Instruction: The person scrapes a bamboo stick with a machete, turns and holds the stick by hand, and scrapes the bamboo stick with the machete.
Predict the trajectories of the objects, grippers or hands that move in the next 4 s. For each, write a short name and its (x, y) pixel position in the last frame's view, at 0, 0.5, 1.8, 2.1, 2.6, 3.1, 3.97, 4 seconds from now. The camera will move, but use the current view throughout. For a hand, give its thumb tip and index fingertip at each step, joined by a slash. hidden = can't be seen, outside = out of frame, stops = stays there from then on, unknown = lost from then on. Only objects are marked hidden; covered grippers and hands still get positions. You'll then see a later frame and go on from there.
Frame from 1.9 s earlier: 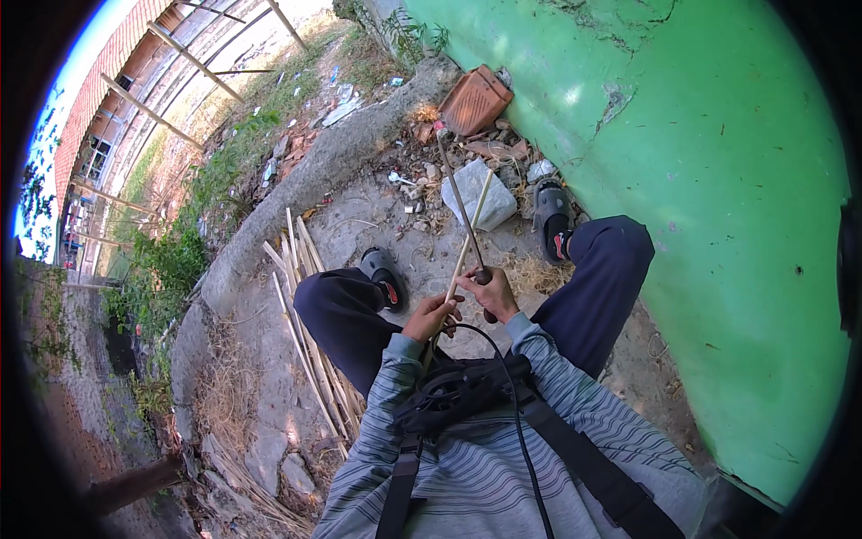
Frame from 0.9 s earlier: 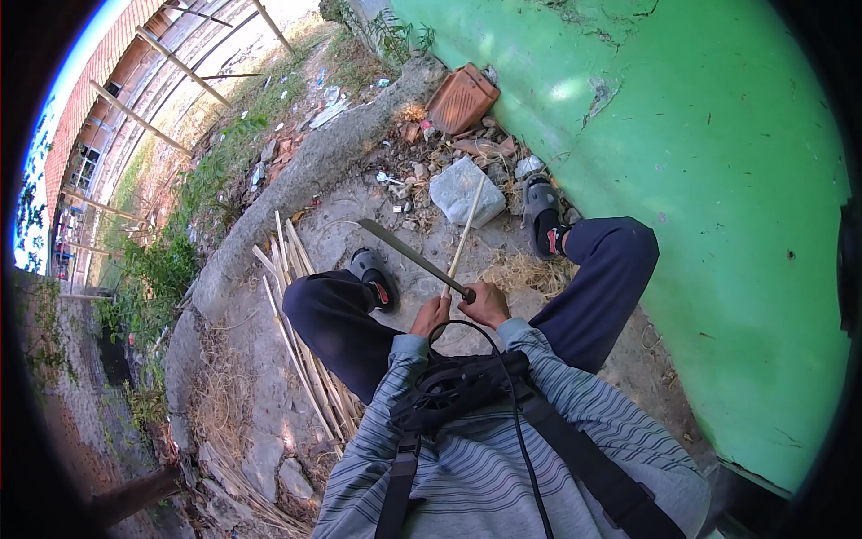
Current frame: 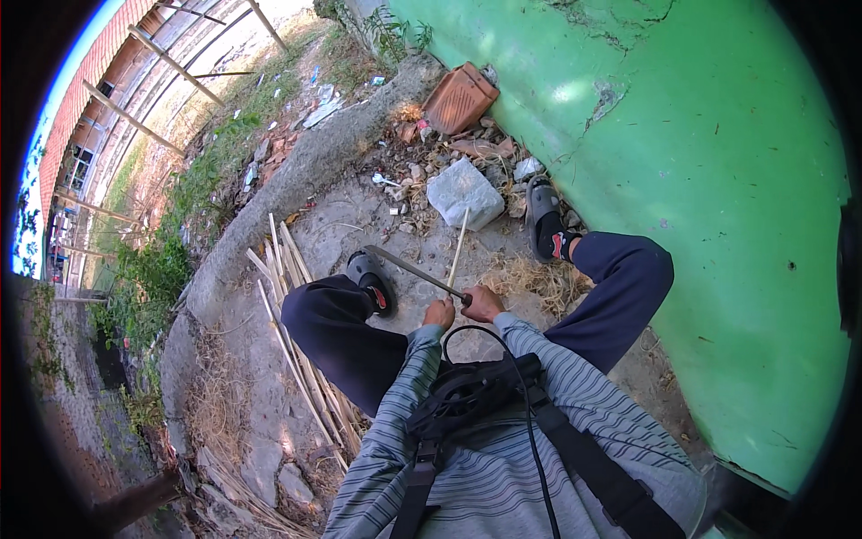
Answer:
machete: (420, 274) (433, 257) (411, 257) (424, 252) (412, 264) (419, 255) (404, 264) (402, 271)

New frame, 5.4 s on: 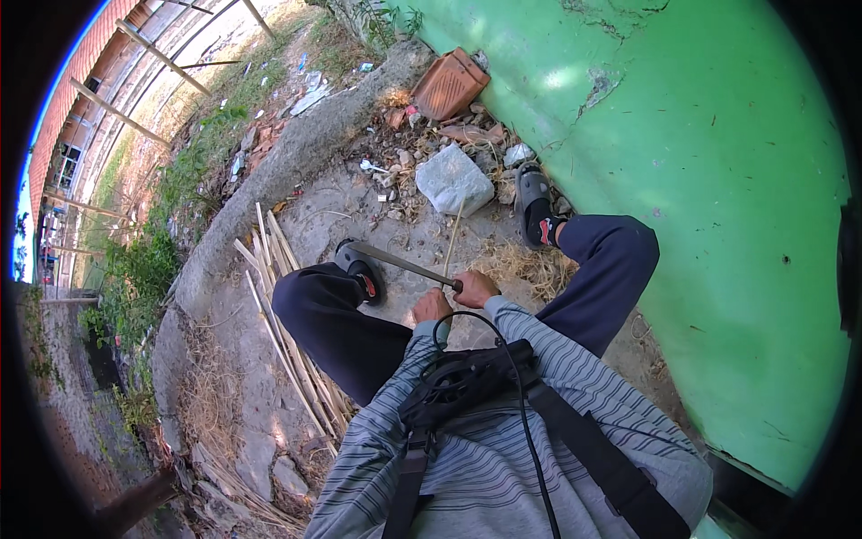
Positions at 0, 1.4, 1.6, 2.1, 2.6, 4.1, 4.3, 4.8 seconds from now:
machete: (407, 264) (411, 253) (409, 252) (429, 240) (416, 253) (405, 253) (409, 250) (404, 259)

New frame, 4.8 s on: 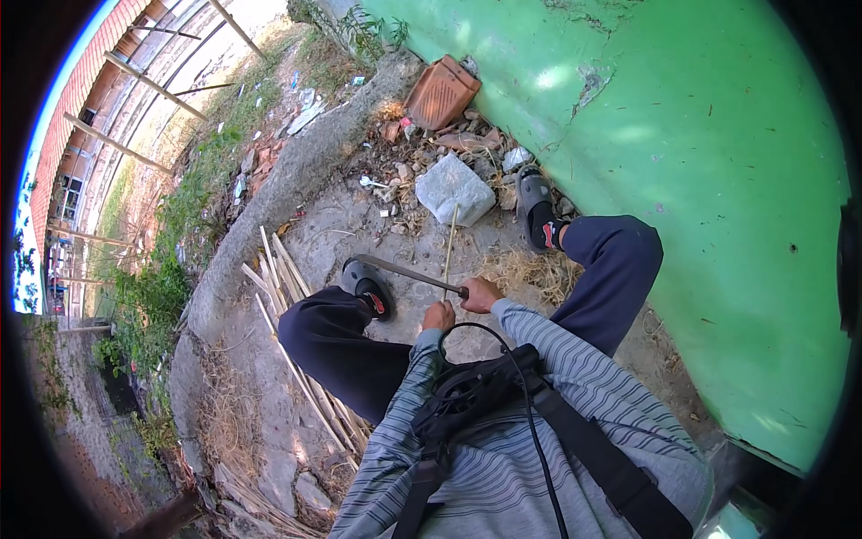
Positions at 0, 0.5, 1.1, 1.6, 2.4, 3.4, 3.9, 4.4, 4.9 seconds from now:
machete: (412, 274) (430, 250) (406, 268) (430, 240) (433, 233) (455, 231) (429, 209) (402, 266) (400, 271)
long bamboo stick: (444, 292) (450, 296) (442, 301) (439, 319) (425, 349) (402, 311) (418, 286) (436, 294) (436, 296)
left hand: (447, 300)/(445, 312) (452, 307)/(448, 316) (444, 313)/(438, 322) (443, 337)/(435, 339) (424, 371)/(417, 379) (404, 322)/(410, 337) (419, 296)/(424, 315) (438, 298)/(435, 318) (437, 300)/(435, 320)
right hand: (464, 303)/(466, 297) (472, 289)/(475, 284) (459, 302)/(460, 294) (472, 284)/(475, 278) (482, 271)/(482, 265) (474, 273)/(485, 271) (460, 275)/(472, 276) (453, 303)/(460, 296) (453, 302)/(462, 298)

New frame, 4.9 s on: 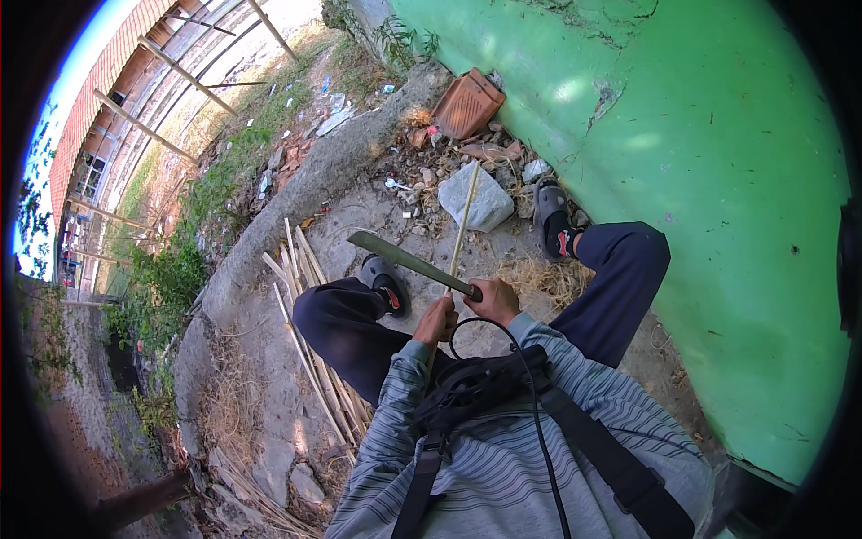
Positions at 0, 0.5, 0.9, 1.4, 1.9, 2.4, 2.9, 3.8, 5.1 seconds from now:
machete: (415, 264) (414, 265) (413, 266) (420, 264) (430, 261) (436, 256) (433, 254) (430, 272) (435, 257)
left hand: (449, 293)/(446, 313) (448, 292)/(444, 313) (450, 294)/(446, 311) (450, 289)/(452, 304) (459, 287)/(460, 308) (465, 292)/(461, 303) (458, 294)/(456, 307) (462, 291)/(460, 309) (464, 297)/(461, 313)

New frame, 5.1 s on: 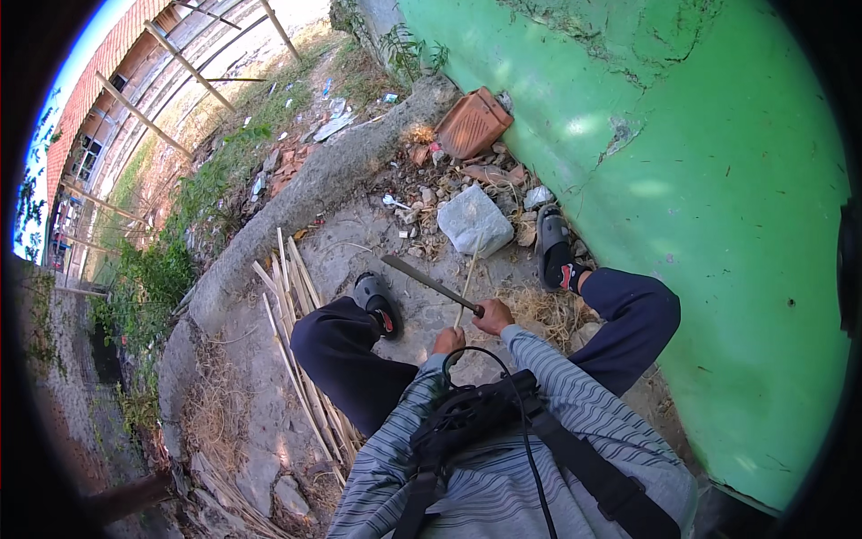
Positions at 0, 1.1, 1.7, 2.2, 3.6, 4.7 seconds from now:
machete: (432, 283) (423, 290) (444, 249) (431, 264) (438, 262) (462, 310)
long bamboo stick: (459, 318) (452, 328) (440, 345) (434, 357) (434, 371) (365, 326)
left hand: (460, 325)/(456, 339) (452, 341)/(447, 353) (443, 361)/(437, 371) (436, 375)/(430, 382) (431, 396)/(425, 404) (359, 342)/(364, 370)
right hand: (474, 319)/(477, 314) (473, 317)/(474, 309) (482, 293)/(484, 286) (479, 295)/(479, 286) (481, 293)/(486, 290) (477, 333)/(487, 327)

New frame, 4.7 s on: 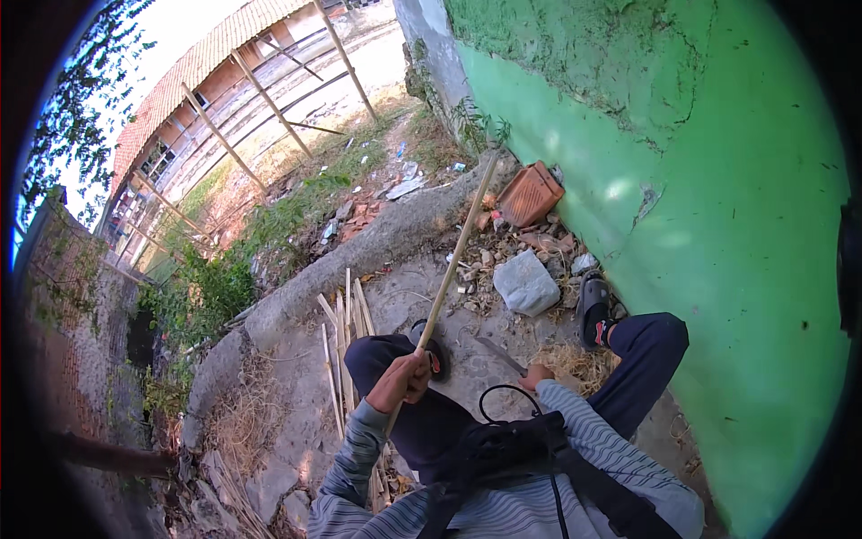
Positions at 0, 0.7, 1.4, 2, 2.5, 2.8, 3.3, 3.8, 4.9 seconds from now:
long bamboo stick: (424, 337) (327, 203) (271, 193) (321, 209) (403, 244) (421, 263) (408, 258) (404, 270) (469, 287)
left hand: (417, 348)/(416, 374) (327, 221)/(339, 245) (138, 153)/(159, 158) (270, 171)/(287, 169) (397, 219)/(408, 220) (418, 247)/(432, 250) (404, 238)/(419, 244) (392, 240)/(404, 247) (376, 245)/(392, 243)
right hand: (519, 383)/(529, 379) (484, 295)/(482, 278) (492, 271)/(503, 242) (510, 312)/(510, 311) (473, 339)/(464, 336) (488, 354)/(481, 351) (503, 366)/(494, 346) (510, 397)/(499, 366) (695, 393)/(684, 370)

